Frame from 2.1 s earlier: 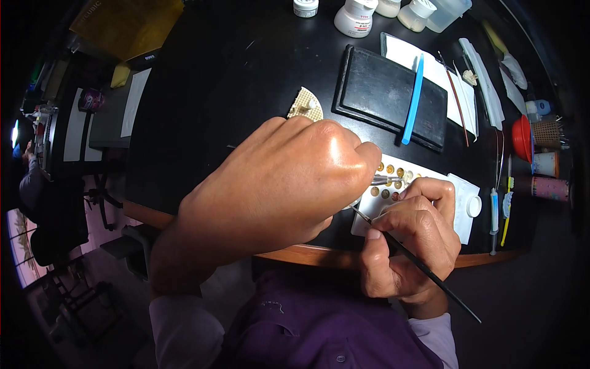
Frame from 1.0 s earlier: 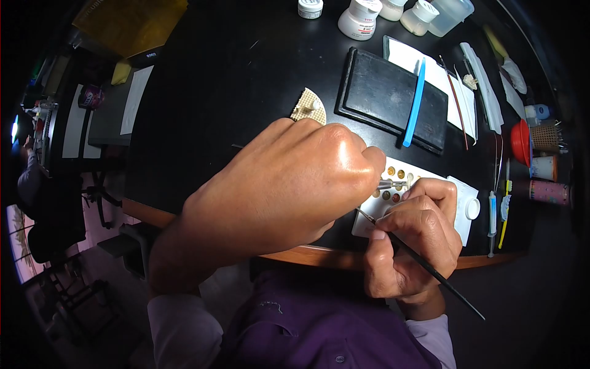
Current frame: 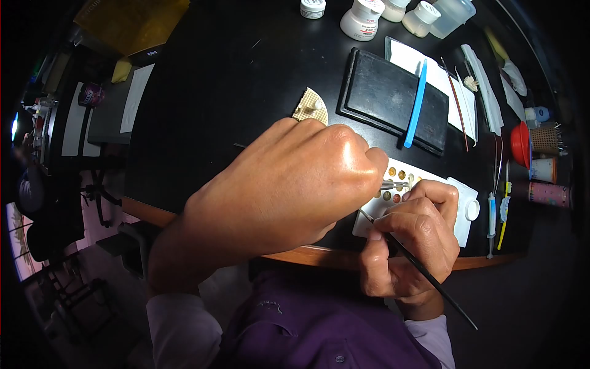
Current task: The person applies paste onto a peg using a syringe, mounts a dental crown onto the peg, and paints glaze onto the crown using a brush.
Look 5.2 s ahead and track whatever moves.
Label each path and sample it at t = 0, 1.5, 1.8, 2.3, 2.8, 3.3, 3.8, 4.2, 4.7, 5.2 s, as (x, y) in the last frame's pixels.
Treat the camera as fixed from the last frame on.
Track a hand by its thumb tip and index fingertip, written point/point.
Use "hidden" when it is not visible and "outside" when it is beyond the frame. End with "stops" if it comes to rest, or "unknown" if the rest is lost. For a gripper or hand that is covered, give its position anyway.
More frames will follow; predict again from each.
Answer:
thin black paintbrush: (419, 266) (430, 257) (431, 254) (435, 246) (424, 256) (423, 264) (408, 267) (411, 269) (418, 272) (423, 269)
right hand: (374, 233)/(381, 223) (373, 218)/(386, 217) (373, 218)/(384, 216) (376, 213)/(386, 215) (376, 224)/(385, 222) (381, 238)/(390, 231) (377, 244)/(380, 231) (382, 248)/(388, 236) (380, 236)/(388, 228) (376, 231)/(386, 228)

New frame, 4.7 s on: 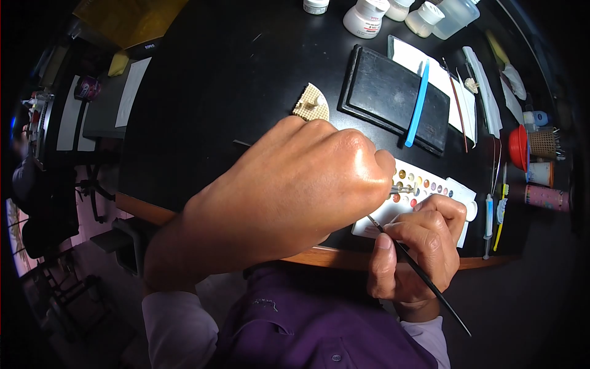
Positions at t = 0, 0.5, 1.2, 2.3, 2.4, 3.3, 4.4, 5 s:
thin black paintbrush: (419, 272) (424, 269) (429, 261) (517, 236) (536, 231) (513, 260) (482, 283) (482, 287)
small ivory dental crown: (416, 190) (416, 191) (417, 191) (398, 140) (410, 153) (438, 205) (424, 210) (421, 214)
metal crown-holding tweezers: (396, 190) (398, 191) (398, 191) (356, 153) (371, 167) (415, 210) (406, 211) (405, 214)
left hand: (334, 194)/(356, 177) (334, 194)/(354, 176) (335, 194)/(355, 176) (350, 202)/(393, 166) (366, 220)/(408, 179) (409, 235)/(447, 181) (388, 232)/(445, 194) (387, 240)/(440, 200)
right hand: (380, 236)/(390, 228) (377, 231)/(388, 228) (379, 224)/(390, 227) (489, 222)/(498, 212) (511, 223)/(518, 211) (488, 238)/(509, 240) (453, 259)/(480, 262) (458, 265)/(478, 268)

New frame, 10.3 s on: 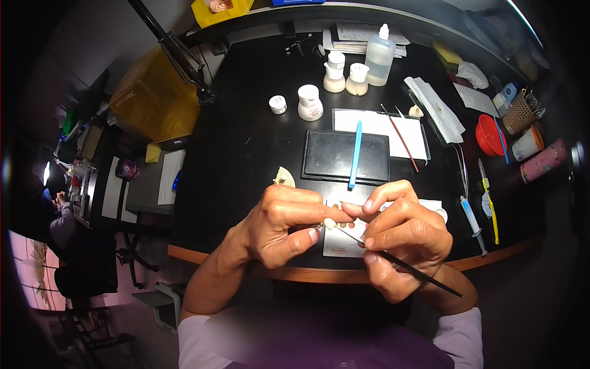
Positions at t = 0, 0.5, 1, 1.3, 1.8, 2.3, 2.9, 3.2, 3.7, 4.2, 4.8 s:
thin black paintbrush: (398, 262) (406, 260) (451, 267) (447, 266) (447, 265) (448, 265) (451, 264) (447, 264) (396, 264) (389, 265) (391, 264)
small ivory dental crown: (330, 223) (329, 226) (320, 227) (315, 226) (318, 227) (317, 227) (318, 229) (322, 226) (323, 227) (327, 231) (325, 233)
left hand: (306, 242)/(343, 219) (306, 243)/(343, 218) (322, 242)/(344, 210) (315, 242)/(343, 207) (322, 242)/(342, 209) (313, 243)/(344, 209) (315, 244)/(344, 210) (307, 239)/(347, 210) (310, 246)/(341, 221) (302, 245)/(344, 226) (302, 245)/(345, 224)
right hand: (370, 251)/(368, 244) (375, 251)/(374, 245) (430, 258)/(430, 257) (423, 257)/(423, 255) (424, 258)/(424, 255) (424, 259)/(424, 256) (426, 259)/(425, 255) (423, 257)/(426, 251) (358, 251)/(367, 249) (356, 253)/(359, 251) (363, 252)/(365, 251)

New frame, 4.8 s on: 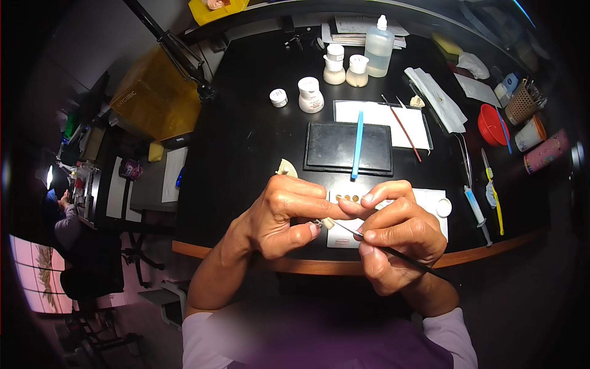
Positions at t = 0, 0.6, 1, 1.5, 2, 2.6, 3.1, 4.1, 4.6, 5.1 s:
right hand: (366, 241)/(369, 240) (359, 240)/(366, 241) (363, 238)/(368, 241) (374, 239)/(374, 237) (361, 234)/(367, 234) (358, 238)/(364, 236) (362, 242)/(369, 241) (373, 245)/(376, 242) (365, 242)/(374, 239) (364, 238)/(379, 225)

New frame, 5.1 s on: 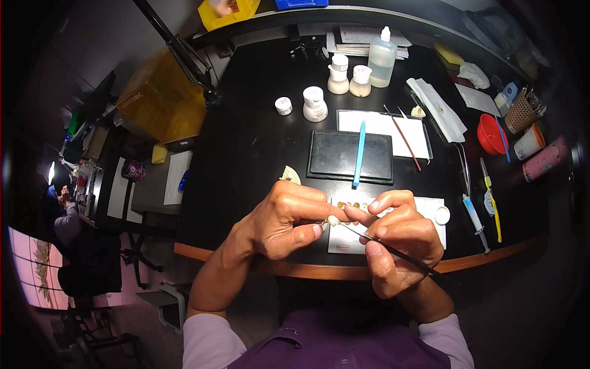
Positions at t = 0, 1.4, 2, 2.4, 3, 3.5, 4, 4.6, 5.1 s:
thin black paintbrush: (398, 254) (393, 257) (393, 257) (393, 259) (393, 259) (393, 257) (393, 253) (440, 247) (446, 261)
left hand: (311, 237)/(342, 218) (310, 236)/(343, 217) (310, 237)/(344, 217) (310, 236)/(345, 216) (309, 236)/(345, 216) (309, 235)/(344, 217) (312, 232)/(339, 211) (313, 236)/(342, 203) (323, 236)/(342, 200)
right hand: (364, 243)/(379, 230) (358, 243)/(376, 242) (360, 245)/(376, 244) (363, 248)/(377, 248) (365, 247)/(376, 246) (364, 243)/(378, 243) (370, 237)/(379, 237) (414, 233)/(429, 228) (427, 256)/(429, 251)

